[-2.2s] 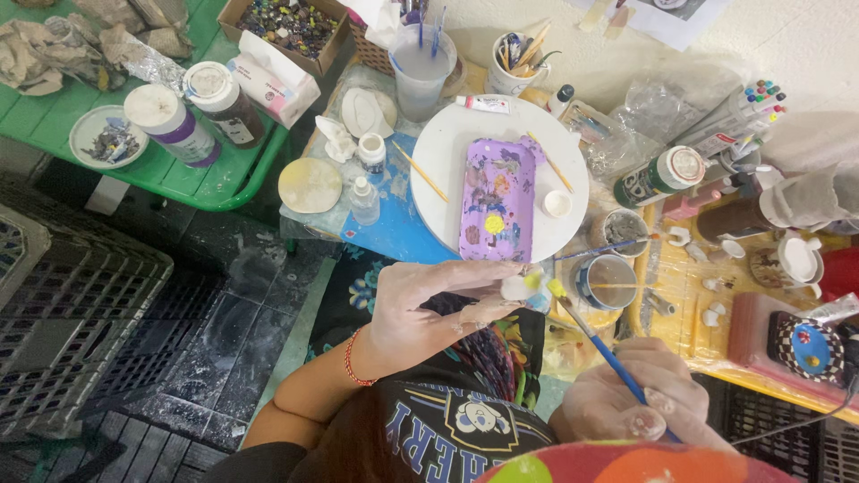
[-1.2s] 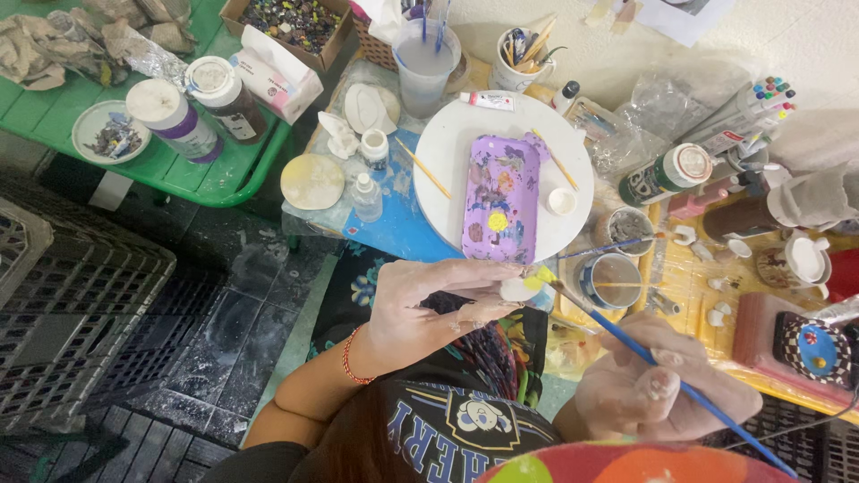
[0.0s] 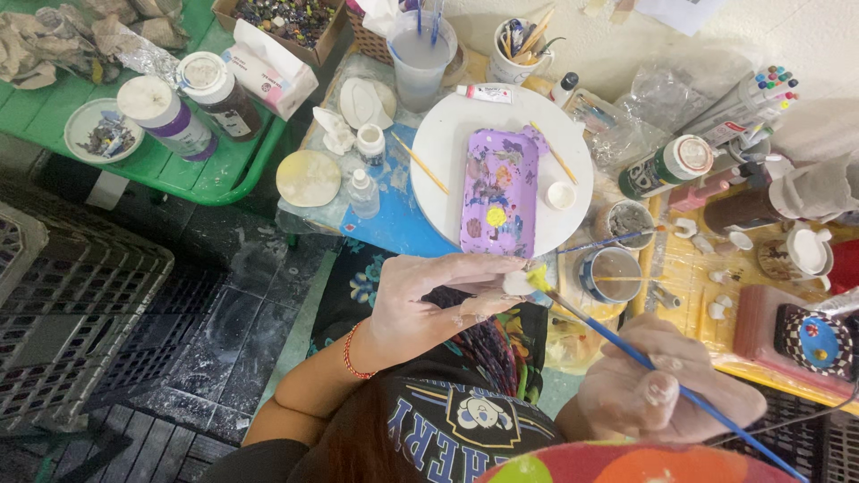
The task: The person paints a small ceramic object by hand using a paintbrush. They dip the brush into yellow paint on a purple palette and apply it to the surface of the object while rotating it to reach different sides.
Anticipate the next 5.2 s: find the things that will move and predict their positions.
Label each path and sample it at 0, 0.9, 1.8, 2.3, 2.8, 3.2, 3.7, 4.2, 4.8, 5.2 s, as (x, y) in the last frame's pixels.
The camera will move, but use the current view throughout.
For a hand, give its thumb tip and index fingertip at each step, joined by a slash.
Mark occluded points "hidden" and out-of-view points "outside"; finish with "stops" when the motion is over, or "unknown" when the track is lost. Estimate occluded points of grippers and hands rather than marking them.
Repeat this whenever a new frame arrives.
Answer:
blue-handled paintbrush with yellow tip: (660, 374) (656, 373) (651, 369) (613, 361) (615, 364) (627, 363) (663, 369) (677, 360) (693, 289) (694, 285)
left hand: (505, 305)/(513, 258) (507, 305)/(514, 260) (507, 302)/(511, 258) (507, 300)/(513, 260) (508, 302)/(515, 261) (507, 300)/(513, 257) (505, 300)/(511, 257) (508, 299)/(517, 261) (501, 311)/(526, 270) (505, 312)/(525, 274)
right hand: (680, 371)/(691, 360) (675, 372)/(687, 365) (683, 375)/(697, 374) (643, 390)/(614, 356) (648, 391)/(642, 350) (658, 386)/(649, 361) (684, 355)/(686, 365) (698, 358)/(700, 355) (729, 286)/(719, 270) (736, 280)/(718, 265)

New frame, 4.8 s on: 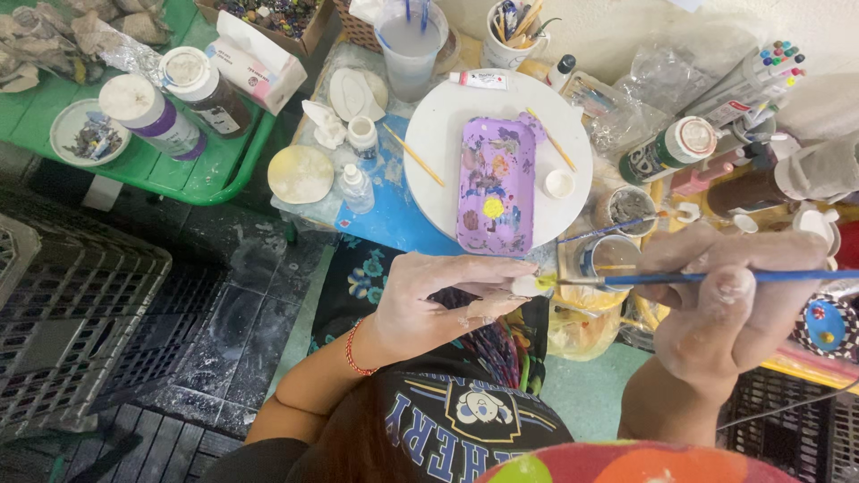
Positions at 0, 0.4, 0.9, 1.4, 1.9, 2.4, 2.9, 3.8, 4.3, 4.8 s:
small white and yellow ceramic piece: (529, 286) (528, 288) (529, 290) (530, 291) (531, 289) (530, 298) (528, 307) stops
blue-handled paintbrush with yellow tip: (698, 278) (698, 274) (696, 260) (698, 255) (705, 275) (715, 286) (703, 297) (696, 306) (710, 304) (685, 314)
left hand: (499, 305)/(524, 261) (504, 305)/(523, 266) (510, 306)/(526, 270) (497, 308)/(528, 268) (509, 309)/(524, 270) (505, 324)/(525, 276) (498, 317)/(529, 281) stops
right hand: (735, 275)/(726, 257) (743, 268)/(725, 252) (746, 243)/(724, 245) (725, 236)/(719, 240) (749, 257)/(731, 252) (774, 296)/(750, 275) (759, 297)/(727, 271) (747, 307)/(723, 283) (778, 293)/(755, 281) (727, 308)/(719, 299)

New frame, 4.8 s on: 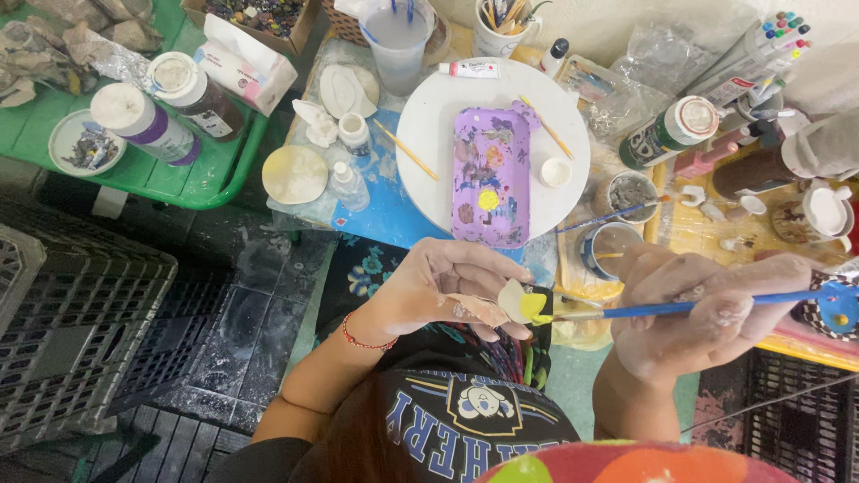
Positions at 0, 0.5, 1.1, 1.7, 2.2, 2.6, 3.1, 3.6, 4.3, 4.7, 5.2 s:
small white and yellow ceramic piece: (519, 302) (518, 303) (527, 274) (518, 263) (520, 265) (521, 261) (529, 268) (529, 275) (536, 294) (541, 278) (528, 264)
blue-handled paintbrush with yellow tip: (682, 307) (682, 299) (713, 340) (629, 368) (706, 357) (700, 328) (687, 320) (699, 331) (662, 391) (668, 392) (667, 383)
left hand: (493, 315)/(524, 275) (490, 314)/(522, 275) (506, 295)/(513, 254) (501, 285)/(509, 239) (493, 279)/(512, 242) (498, 273)/(518, 242) (505, 273)/(524, 253) (499, 264)/(522, 257) (510, 308)/(532, 266) (509, 287)/(520, 240) (509, 289)/(517, 259)
right hand: (725, 302)/(719, 290) (734, 291)/(727, 275) (738, 357)/(745, 324) (677, 402)/(669, 356) (724, 346)/(736, 347) (727, 329)/(700, 316) (708, 329)/(680, 311) (721, 334)/(692, 316) (697, 418)/(683, 382) (696, 407)/(685, 380) (697, 396)/(684, 368)

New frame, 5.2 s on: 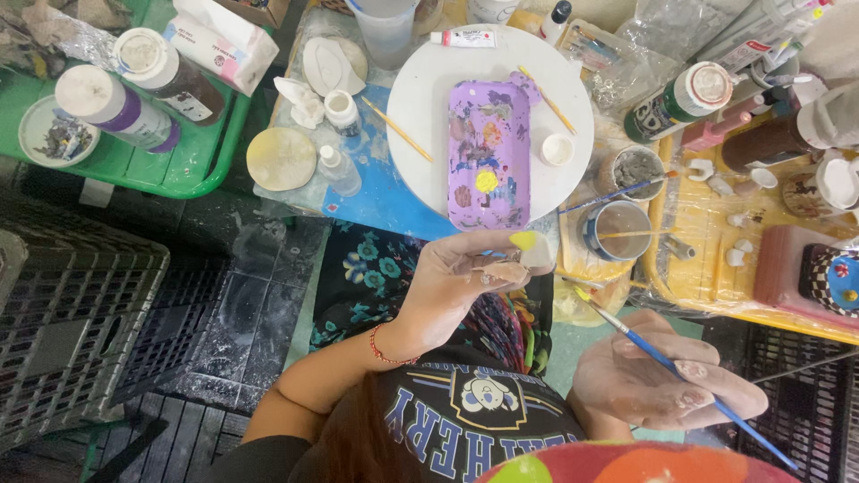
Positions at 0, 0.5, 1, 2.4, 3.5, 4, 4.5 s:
small white and yellow ceramic piece: (532, 248) (528, 250) (528, 245) (530, 254) (533, 272) (531, 268) (526, 264)
blue-handled paintbrush with yellow tip: (678, 374) (657, 371) (615, 359) (619, 353) (649, 351) (651, 362) (664, 366)
left hand: (511, 275)/(520, 243) (508, 281)/(515, 264) (509, 280)/(526, 263) (515, 288)/(520, 267) (515, 295)/(518, 268) (514, 295)/(517, 271) (506, 290)/(513, 270)
right hand: (710, 390)/(696, 358) (675, 385)/(672, 355) (617, 351)/(617, 353) (641, 378)/(645, 350) (664, 364)/(663, 330) (667, 373)/(663, 341) (680, 374)/(688, 348)

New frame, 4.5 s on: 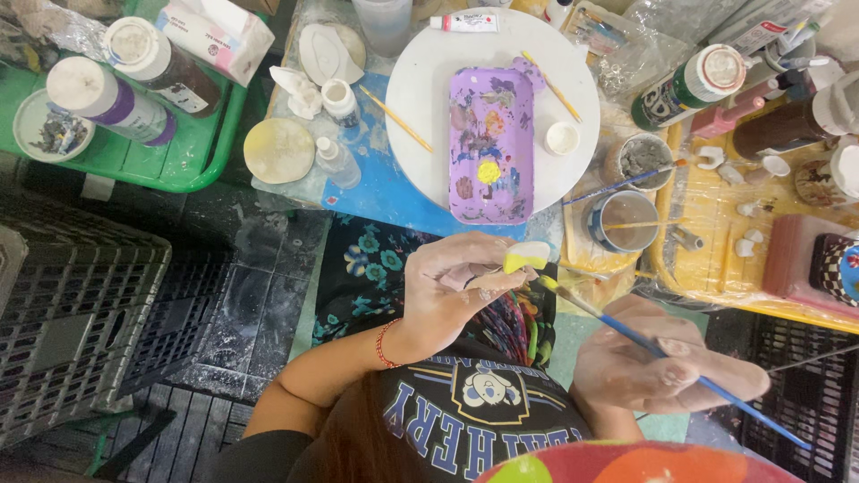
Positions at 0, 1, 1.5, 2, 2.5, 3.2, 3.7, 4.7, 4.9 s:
blue-handled paintbrush with yellow tip: (668, 361) (665, 339) (683, 348) (692, 343) (691, 325) (696, 298) (698, 314) (696, 327) (709, 319)
left hand: (505, 283)/(512, 263) (515, 282)/(517, 258) (513, 282)/(520, 260) (510, 281)/(520, 259) (516, 282)/(523, 261) (518, 291)/(528, 271) (519, 289)/(527, 269) stops
right hand: (685, 370)/(694, 342) (685, 341)/(687, 321) (698, 347)/(695, 329) (709, 346)/(701, 328) (726, 326)/(699, 302) (728, 303)/(708, 278) (733, 317)/(714, 299) (733, 323)/(709, 306) (735, 324)/(717, 308)

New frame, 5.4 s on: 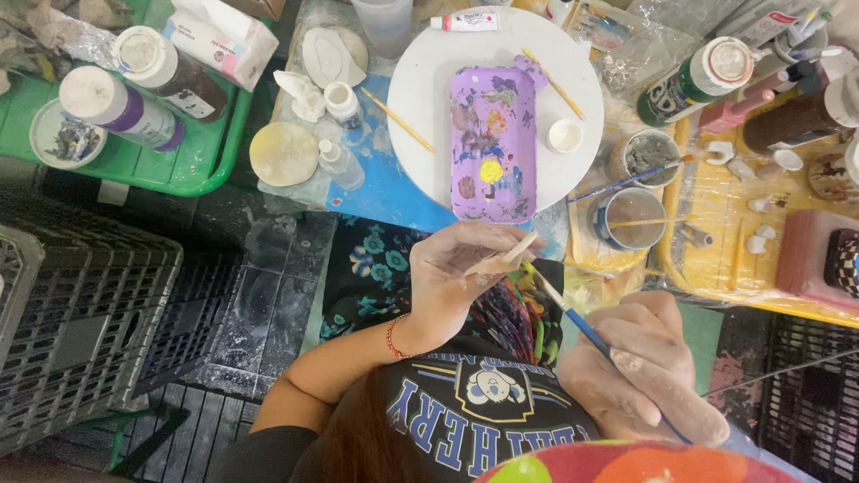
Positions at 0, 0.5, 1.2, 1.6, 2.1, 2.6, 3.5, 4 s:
small white and yellow ceramic piece: (518, 247) (516, 250) (517, 248) (518, 244) (519, 245) (519, 245) (534, 252) (534, 255)
blue-handled paintbrush with yellow tip: (608, 354) (598, 350) (589, 347) (556, 350) (589, 344) (553, 349) (683, 336) (580, 355)
left hand: (508, 267)/(511, 246) (506, 267)/(512, 249) (508, 265)/(512, 249) (504, 262)/(511, 244) (506, 264)/(515, 247) (504, 268)/(514, 246) (519, 278)/(524, 262) (522, 281)/(532, 262)
right hand: (588, 332)/(609, 342) (624, 358)/(636, 349) (585, 324)/(597, 341) (534, 343)/(572, 346) (589, 324)/(604, 332) (528, 330)/(573, 348) (711, 344)/(696, 312) (552, 347)/(591, 361)

